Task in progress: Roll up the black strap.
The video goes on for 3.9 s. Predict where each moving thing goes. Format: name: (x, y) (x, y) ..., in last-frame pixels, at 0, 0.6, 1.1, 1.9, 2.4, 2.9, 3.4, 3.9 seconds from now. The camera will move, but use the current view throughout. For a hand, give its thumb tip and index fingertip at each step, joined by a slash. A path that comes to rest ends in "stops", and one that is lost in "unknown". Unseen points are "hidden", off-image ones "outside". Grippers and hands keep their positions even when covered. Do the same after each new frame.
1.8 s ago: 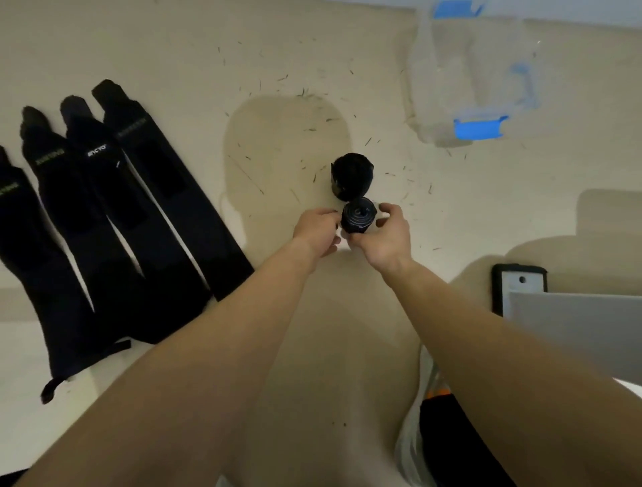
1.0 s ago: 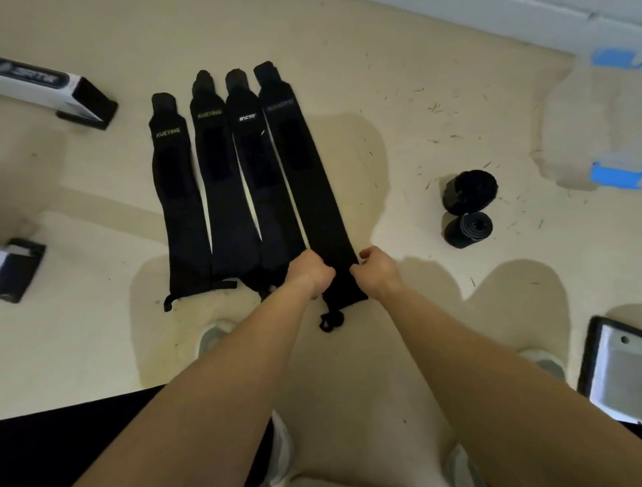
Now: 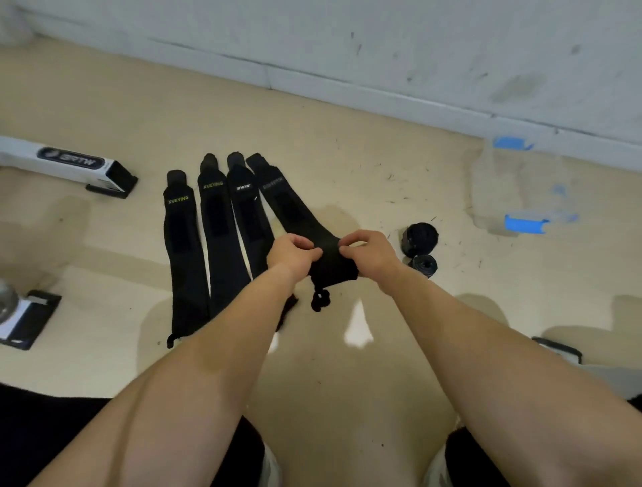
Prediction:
black wrist strap with grey stripes: (304, 226) (353, 188) (403, 197) (400, 178) (399, 183) (415, 181) (419, 187) (412, 205)
left hand: (320, 249)/(313, 245) (308, 116)/(342, 85) (409, 54)/(425, 6) (397, 58)/(402, 25) (383, 45)/(395, 62) (397, 72)/(382, 83) (408, 88)/(351, 78) (382, 77)/(366, 71)
right hand: (341, 249)/(338, 248) (424, 116)/(405, 81) (500, 30)/(486, 56) (450, 68)/(441, 51) (456, 9)/(455, 95) (456, 31)/(436, 33) (437, 65)/(422, 75) (414, 89)/(413, 88)

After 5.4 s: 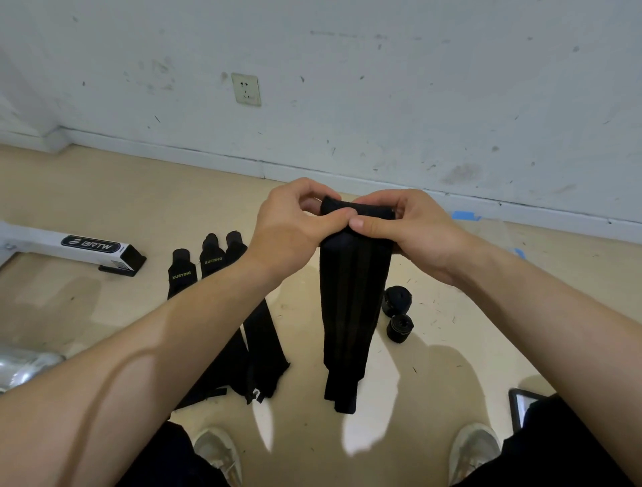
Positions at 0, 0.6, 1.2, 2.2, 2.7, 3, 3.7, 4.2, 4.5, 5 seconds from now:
black wrist strap with grey stripes: (353, 291) (355, 280) (347, 285) (355, 282) (340, 282) (358, 279) (340, 286) (358, 274) (344, 274) (359, 276)
left hand: (350, 211)/(337, 200) (346, 208)/(343, 195) (348, 232)/(350, 213) (350, 217)/(351, 219) (343, 220)/(341, 200) (349, 225)/(343, 213) (353, 213)/(356, 209) (349, 207)/(354, 213) (351, 217)/(349, 210) (355, 221)/(350, 212)
right hand: (351, 223)/(344, 213) (364, 214)/(366, 195) (367, 232)/(370, 211) (360, 221)/(375, 200) (356, 205)/(352, 204) (359, 215)/(360, 205) (360, 210)/(358, 206) (365, 210)/(360, 201) (360, 214)/(358, 203) (364, 208)/(363, 203)

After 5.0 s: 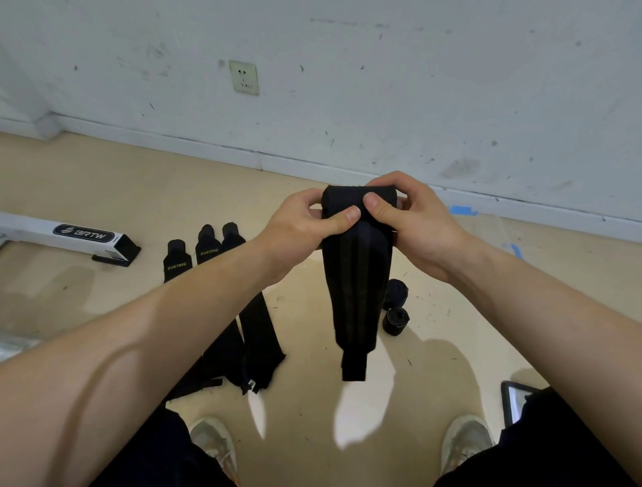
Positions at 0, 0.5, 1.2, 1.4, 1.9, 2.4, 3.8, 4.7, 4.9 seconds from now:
black wrist strap with grey stripes: (358, 266) (339, 265) (350, 261) (347, 260) (352, 271) (341, 273) (354, 264) (343, 267) (346, 278)
left hand: (355, 211)/(350, 201) (346, 194)/(348, 198) (354, 217)/(349, 187) (367, 209)/(350, 195) (358, 173)/(348, 200) (355, 202)/(343, 197) (360, 215)/(341, 195) (333, 190)/(318, 193) (345, 202)/(328, 186)
right hand: (364, 198)/(364, 193) (354, 204)/(350, 198) (373, 173)/(346, 198) (380, 176)/(351, 192) (370, 184)/(350, 200) (364, 196)/(358, 195) (367, 190)/(358, 194) (367, 190)/(320, 202) (377, 182)/(328, 204)

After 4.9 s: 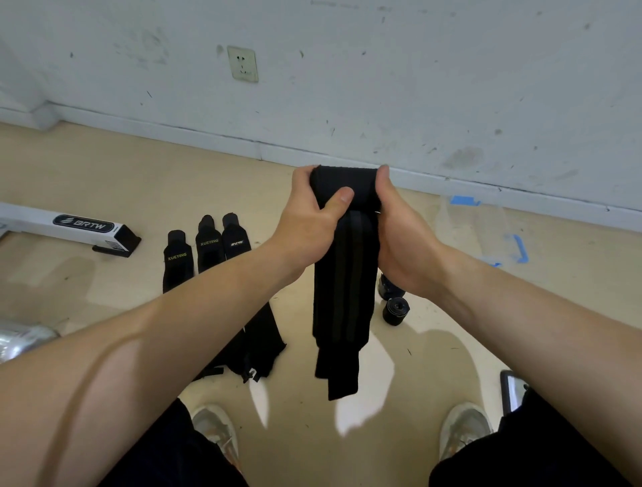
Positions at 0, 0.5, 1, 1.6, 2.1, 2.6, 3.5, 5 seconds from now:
black wrist strap with grey stripes: (346, 266) (353, 262) (349, 258) (356, 260) (351, 258) (359, 263) (347, 251) (346, 237)
left hand: (345, 189)/(328, 173) (363, 204)/(347, 200) (349, 173)/(337, 181) (357, 207)/(340, 176) (354, 178)/(342, 187) (358, 210)/(341, 181) (356, 210)/(339, 177) (351, 197)/(337, 189)
right hand: (378, 167)/(328, 191) (370, 175)/(357, 187) (356, 183)/(348, 183) (376, 172)/(344, 196) (360, 182)/(346, 189) (373, 176)/(357, 184) (367, 177)/(343, 191) (351, 210)/(357, 180)

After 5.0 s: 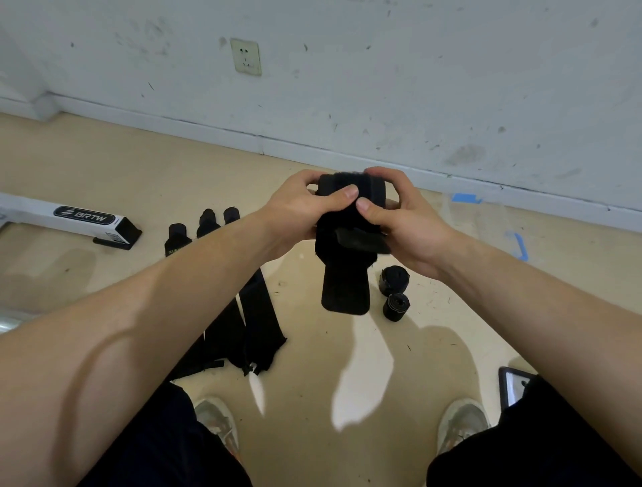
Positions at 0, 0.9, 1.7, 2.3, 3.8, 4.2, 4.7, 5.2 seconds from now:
black wrist strap with grey stripes: (350, 231) (355, 195) (334, 192) (328, 190) (361, 231) (353, 215) (334, 207) (356, 209)
left hand: (356, 191)/(342, 182) (363, 193)/(336, 152) (327, 161)/(329, 177) (325, 164)/(326, 178) (357, 195)/(373, 192) (342, 185)/(354, 186) (326, 184)/(331, 195) (349, 187)/(358, 191)
right hand: (355, 204)/(362, 174) (358, 208)/(356, 208) (361, 198)/(360, 189) (369, 199)/(361, 194) (361, 192)/(379, 179) (398, 177)/(382, 173) (362, 215)/(370, 209) (366, 188)/(371, 184)

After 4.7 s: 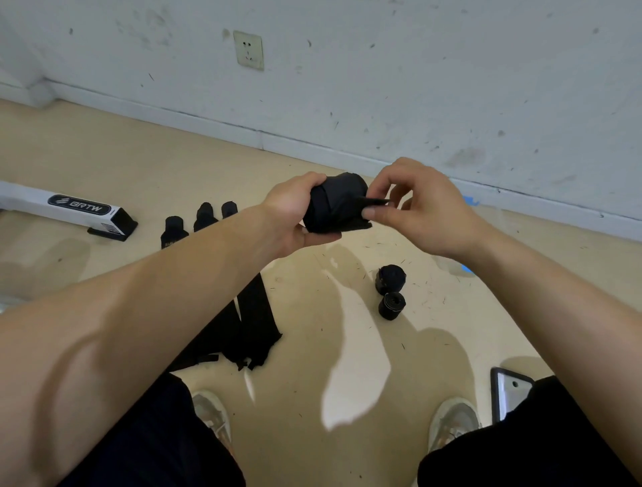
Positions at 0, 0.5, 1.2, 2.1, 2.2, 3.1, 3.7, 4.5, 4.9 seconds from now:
black wrist strap with grey stripes: (336, 203) (358, 205) (378, 215) (386, 281) (379, 280) (359, 274) stops
black wrist strap with white logo: (255, 301) (255, 301) (255, 301) (255, 301) (255, 301) (255, 301) (255, 301) (229, 264) (237, 264)
left hand: (328, 179)/(333, 191) (351, 183)/(360, 187) (380, 180)/(368, 194) (383, 253)/(380, 263) (378, 257)/(374, 268) (337, 281)/(347, 273) (315, 294)/(316, 290) (257, 324)/(234, 320) (266, 311)/(257, 318)
right hand: (364, 212)/(373, 205) (369, 185)/(373, 181) (392, 176)/(390, 190) (401, 267)/(392, 273) (385, 277)/(384, 278) (349, 280)/(375, 270) (342, 300)/(352, 292) (268, 319)/(280, 313) (278, 314)/(282, 313)

